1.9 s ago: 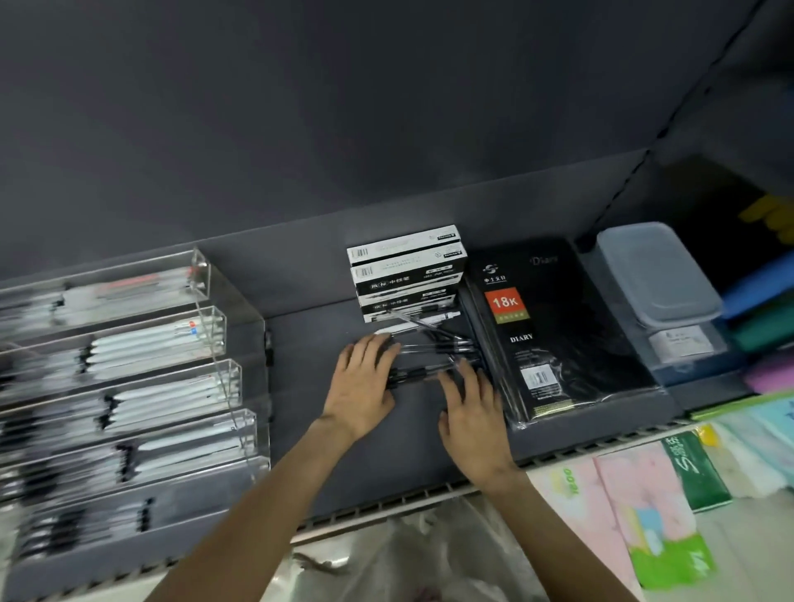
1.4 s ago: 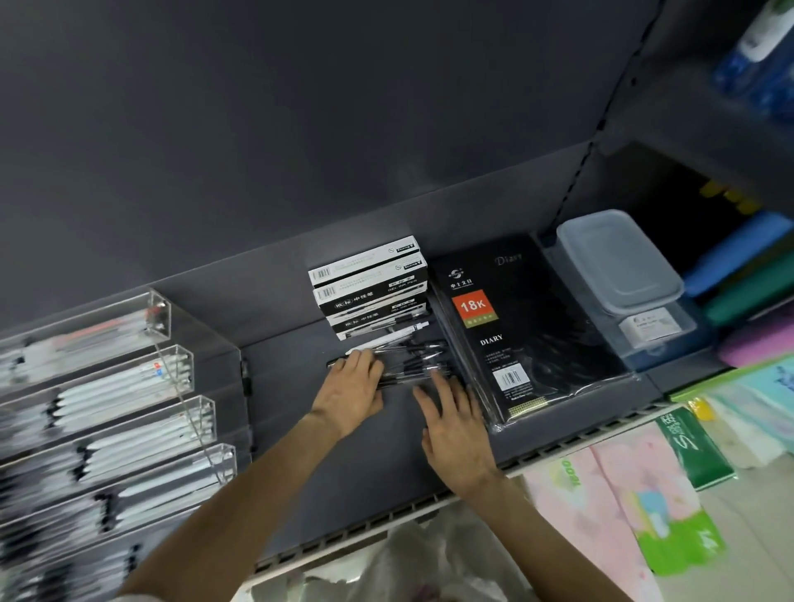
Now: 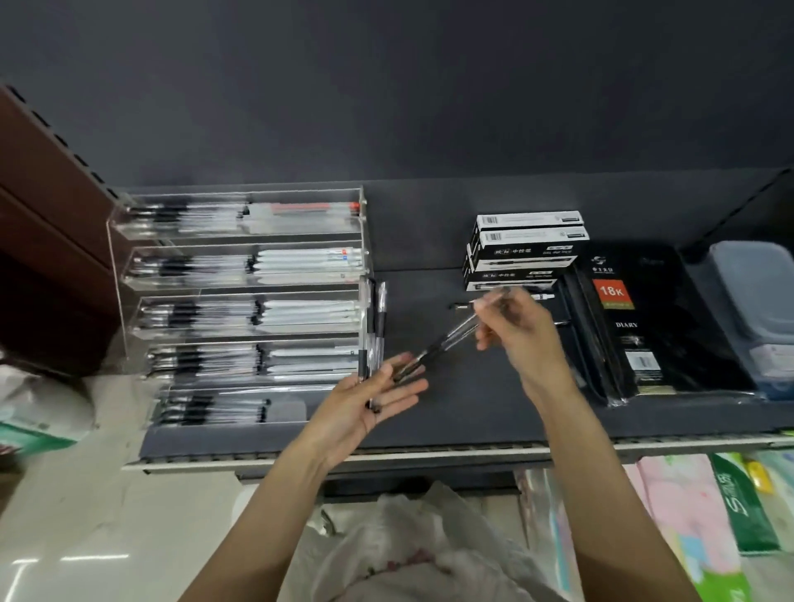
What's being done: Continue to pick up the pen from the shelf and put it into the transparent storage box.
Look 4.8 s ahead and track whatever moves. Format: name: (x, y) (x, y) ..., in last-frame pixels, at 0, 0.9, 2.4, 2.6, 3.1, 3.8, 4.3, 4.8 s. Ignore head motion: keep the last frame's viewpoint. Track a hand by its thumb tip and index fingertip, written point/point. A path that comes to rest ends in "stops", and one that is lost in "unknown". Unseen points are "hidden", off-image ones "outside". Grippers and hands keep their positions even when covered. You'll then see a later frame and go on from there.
bunch of clear pens with black grips: (375, 333) (373, 320) (396, 340) (394, 330) (339, 354) (147, 477) (96, 462) (121, 447)
black-capped gel pen: hidden hidden hidden hidden (322, 349) (130, 485) (78, 468) (108, 448)
left hand: (391, 364)/(414, 357) (394, 339)/(415, 330) (410, 357)/(430, 348) (411, 343)/(430, 327) (361, 377)/(378, 361) (183, 465)/(195, 442) (131, 456)/(140, 440) (153, 444)/(175, 422)
right hand: (476, 303)/(481, 306) (394, 389)/(401, 374) (475, 328)/(485, 326) (437, 356)/(443, 360) (370, 406)/(367, 381) (228, 448)/(226, 440) (249, 401)/(236, 405) (159, 443)/(164, 435)

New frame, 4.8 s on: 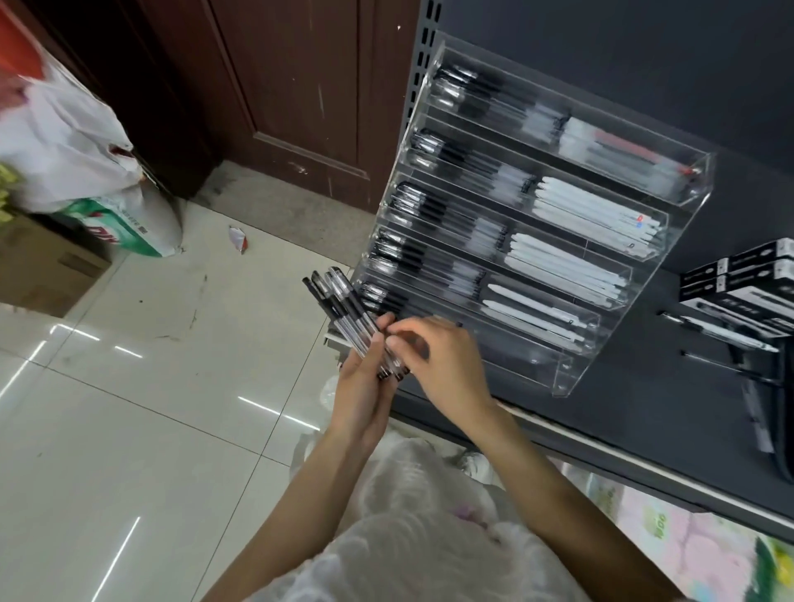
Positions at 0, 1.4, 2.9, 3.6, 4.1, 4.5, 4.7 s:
bunch of clear pens with black grips: (357, 323) (347, 328) (447, 282) (385, 304) (402, 308) stops
black-capped gel pen: (335, 315) (334, 322) (363, 328) (332, 330) (521, 323) (484, 353) (478, 354)
left hand: (380, 331)/(397, 317) (369, 336)/(384, 316) (389, 350)/(415, 352) (346, 342)/(366, 335) (494, 362)/(486, 343) (448, 366)/(442, 334) (440, 361)/(440, 339)
right hand: (392, 334)/(391, 327) (378, 367)/(376, 351) (444, 280)/(441, 274) (393, 311)/(391, 303) (529, 330)/(526, 313) (508, 354)/(497, 349) (509, 352)/(496, 352)

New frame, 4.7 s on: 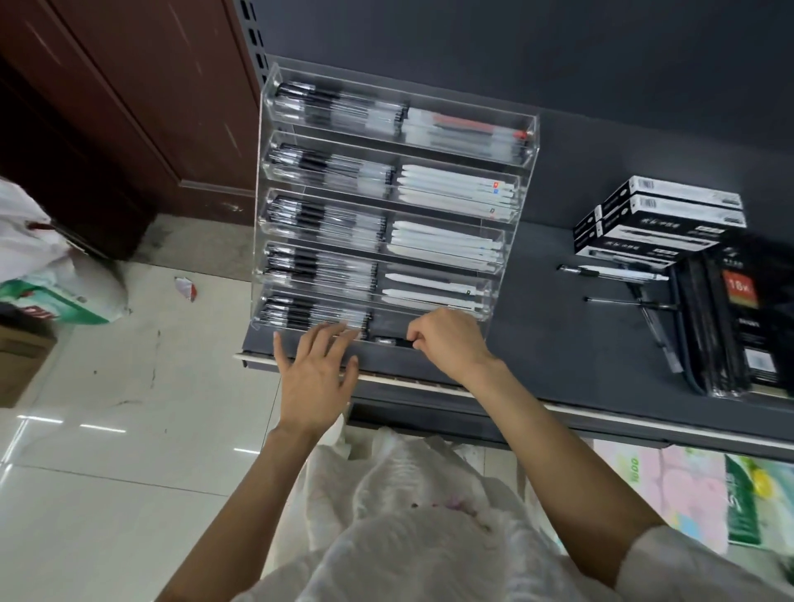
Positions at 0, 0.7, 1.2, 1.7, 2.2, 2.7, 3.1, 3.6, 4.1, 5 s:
white pen: (623, 273) (623, 273) (623, 273) (623, 273) (623, 273) (647, 293) (668, 307) (609, 310) (550, 337) (649, 215)
small bunch of black gel pens: hidden hidden (623, 302) (623, 302) (626, 289) (629, 298) (637, 319) (573, 321) (525, 338) (498, 334)
left hand: (352, 356)/(353, 336) (375, 348)/(383, 324) (556, 323)/(552, 286) (523, 292)/(501, 256) (599, 310)/(619, 279) (616, 295)/(616, 287) (664, 323)/(687, 327) (614, 333)/(629, 320) (566, 348)/(589, 334) (533, 340)/(556, 326)
right hand: (420, 334)/(410, 337) (429, 335)/(411, 334) (631, 357)/(623, 341) (633, 348)/(643, 317) (625, 350)/(629, 322) (632, 355)/(636, 331) (715, 300)/(705, 285) (614, 274)/(603, 254) (552, 295)/(540, 279) (663, 197)/(660, 200)

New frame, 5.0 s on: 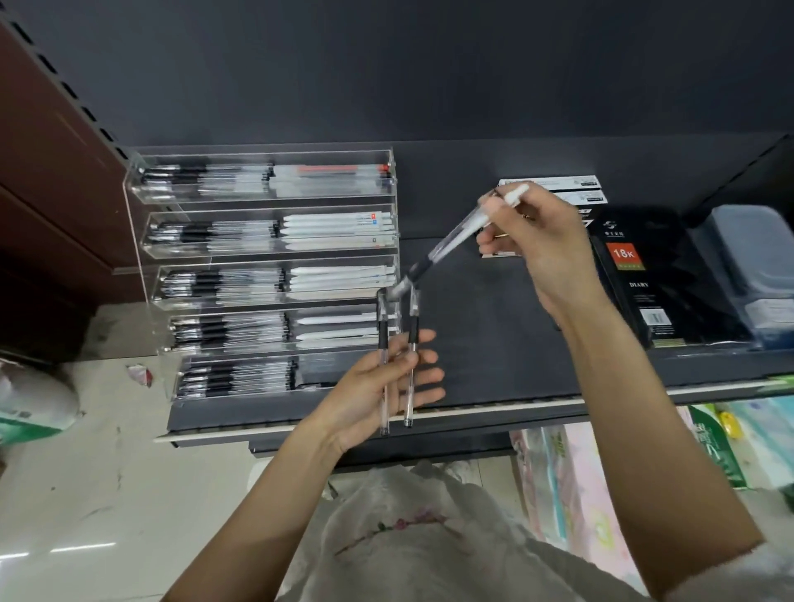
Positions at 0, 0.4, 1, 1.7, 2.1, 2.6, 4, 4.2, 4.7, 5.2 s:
white pen: (479, 221) (414, 330) (408, 316) (283, 350) (270, 353) (330, 322) (344, 320) stops
small bunch of black gel pens: (397, 355) (380, 329) (375, 329) (263, 361) (248, 372) (259, 368) (197, 428) (200, 427) (229, 413) (237, 410)
left hand: (423, 354)/(441, 336) (390, 312)/(418, 304) (382, 316)/(401, 301) (274, 346)/(293, 334) (267, 350)/(290, 352) (274, 353)/(288, 352) (230, 402)/(239, 397) (232, 402)/(241, 399) (262, 393)/(254, 385) (273, 386)/(267, 382)
right hand: (486, 203)/(483, 206) (433, 368)/(414, 354) (423, 330)/(421, 309) (304, 381)/(289, 358) (297, 372)/(280, 352) (370, 319)/(364, 316) (352, 368)/(339, 362) (369, 361)/(356, 360) (366, 367)/(351, 371) (368, 364)/(358, 363)

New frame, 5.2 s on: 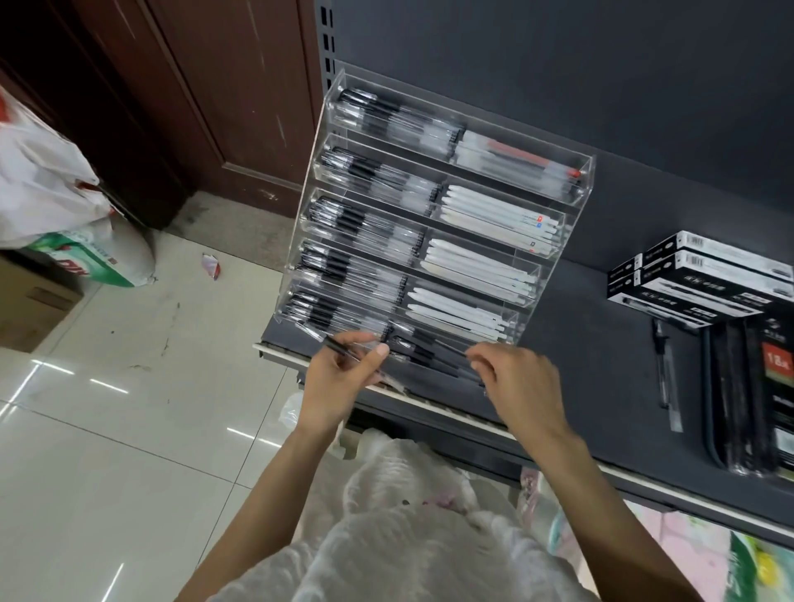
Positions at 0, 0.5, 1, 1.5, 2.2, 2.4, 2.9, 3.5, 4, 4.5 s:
small bunch of black gel pens: (350, 355) (346, 363) (367, 358) (451, 358) (435, 353) (428, 350) stops
pair of black gel pens: (660, 360) (660, 360) (660, 360) (660, 360) (660, 360) (660, 360) (660, 360) (660, 360) (658, 360) (661, 379)
left hand: (384, 346)/(378, 338) (376, 358)/(374, 354) (396, 351)/(396, 347) (417, 361)/(411, 348) (404, 365)/(405, 342) (404, 360)/(405, 343) (592, 392)/(601, 382) (637, 342)/(657, 312) (681, 380)/(654, 350) (651, 398)/(638, 380)
right hand: (474, 361)/(465, 357) (487, 367)/(464, 359) (407, 373)/(403, 359) (518, 395)/(497, 382) (491, 392)/(470, 372) (487, 395)/(471, 382) (637, 425)/(640, 404) (654, 406)/(673, 382) (651, 406)/(678, 377) (665, 426)/(675, 403)

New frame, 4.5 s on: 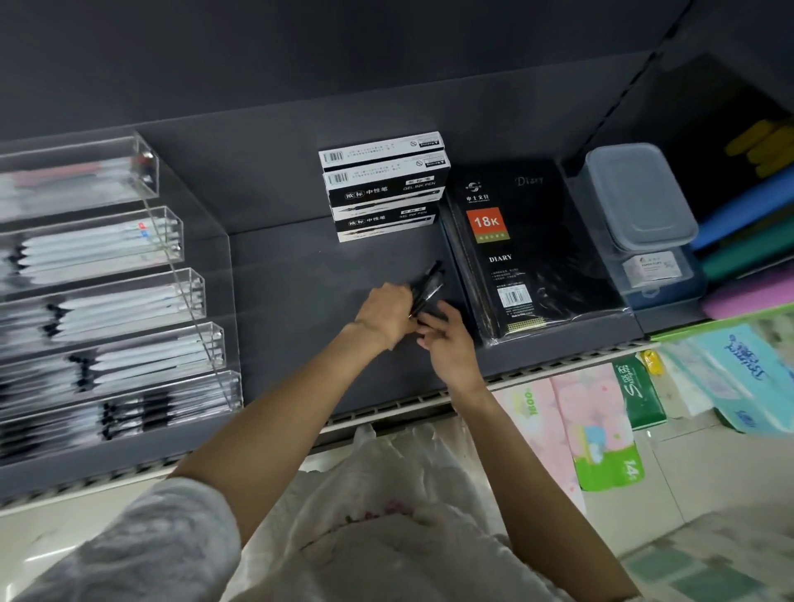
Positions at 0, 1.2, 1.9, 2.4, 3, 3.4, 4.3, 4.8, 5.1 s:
frosted translucent pen: (424, 295) (228, 343) (78, 350) (33, 386) outside outside (81, 174) (74, 180) (74, 180)
pair of black gel pens: (419, 290) (186, 342) (51, 347) (3, 391) outside outside outside outside outside
left hand: (413, 315)/(401, 303) (181, 372)/(214, 366) (76, 365)/(96, 342) (30, 398)/(72, 377) outside outside outside outside outside
right hand: (431, 336)/(441, 305) (232, 298)/(234, 298) (90, 407)/(95, 403) (55, 429)/(59, 420) (4, 451)/(1, 439) (31, 251)/(33, 240) (136, 172)/(95, 159) outside outside

